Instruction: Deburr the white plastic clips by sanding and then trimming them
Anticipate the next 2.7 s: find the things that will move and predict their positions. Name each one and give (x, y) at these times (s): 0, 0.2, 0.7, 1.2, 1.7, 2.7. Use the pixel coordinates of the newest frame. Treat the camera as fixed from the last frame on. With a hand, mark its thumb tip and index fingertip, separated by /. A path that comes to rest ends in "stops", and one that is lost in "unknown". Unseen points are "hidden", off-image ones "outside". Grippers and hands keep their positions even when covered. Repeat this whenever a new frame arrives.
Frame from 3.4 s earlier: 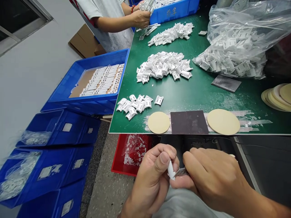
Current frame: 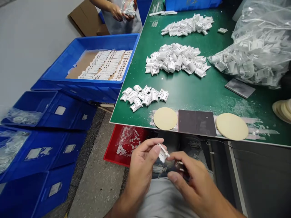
white plastic clip: (163, 153) (170, 158) (175, 166) (176, 164) (176, 163) (181, 170)
small metal trimming knife: (180, 167) (186, 168) (186, 167) (187, 169) (186, 173) (189, 170)
left hand: (161, 147)/(163, 142) (170, 150)/(170, 145) (180, 159)/(175, 155) (179, 156)/(174, 153) (178, 154)/(174, 151) (182, 155)/(183, 161)
right hand: (170, 170)/(169, 166) (179, 180)/(186, 167) (178, 182)/(198, 176) (180, 176)/(199, 177) (180, 179)/(199, 182) (182, 184)/(196, 175)

